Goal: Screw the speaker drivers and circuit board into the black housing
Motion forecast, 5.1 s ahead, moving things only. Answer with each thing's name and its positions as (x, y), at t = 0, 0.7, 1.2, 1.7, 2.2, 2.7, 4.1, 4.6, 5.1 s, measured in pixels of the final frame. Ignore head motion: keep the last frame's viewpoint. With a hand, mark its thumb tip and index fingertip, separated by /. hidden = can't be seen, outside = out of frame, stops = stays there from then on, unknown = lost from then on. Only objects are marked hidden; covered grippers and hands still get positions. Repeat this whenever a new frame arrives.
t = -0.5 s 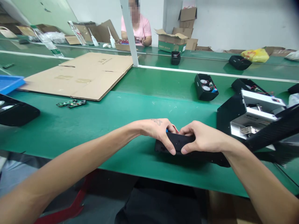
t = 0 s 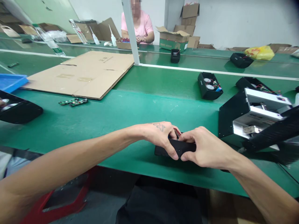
black speaker housing with drivers: (187, 150) (186, 151) (200, 154) (194, 168) (186, 160) (190, 156) (192, 156) (192, 155) (189, 156)
black electric screwdriver: (277, 129) (277, 129) (277, 129) (277, 129) outside hidden hidden hidden hidden
left hand: (178, 164)/(168, 152) (180, 164)/(171, 154) (175, 175)/(176, 166) (167, 181)/(168, 177) (175, 176)/(173, 171) (180, 174)/(177, 169) (178, 173)/(176, 172) (178, 174)/(179, 173) (176, 175)/(176, 168)
right hand: (184, 157)/(184, 156) (181, 159)/(188, 157) (183, 167)/(178, 164) unknown

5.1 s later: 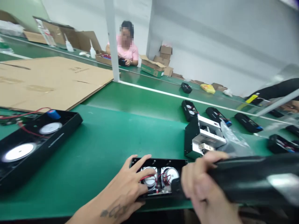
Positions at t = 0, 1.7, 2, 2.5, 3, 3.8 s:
black speaker housing with drivers: (160, 177) (160, 178) (161, 178) (161, 180) (163, 172) (165, 162)
black electric screwdriver: hidden hidden (242, 187) (233, 199) (228, 164) (225, 143)
left hand: (147, 202)/(147, 193) (176, 195)/(165, 198) (177, 193)/(166, 198) (173, 191)/(164, 202) (145, 175)/(146, 172) (150, 153)/(148, 148)

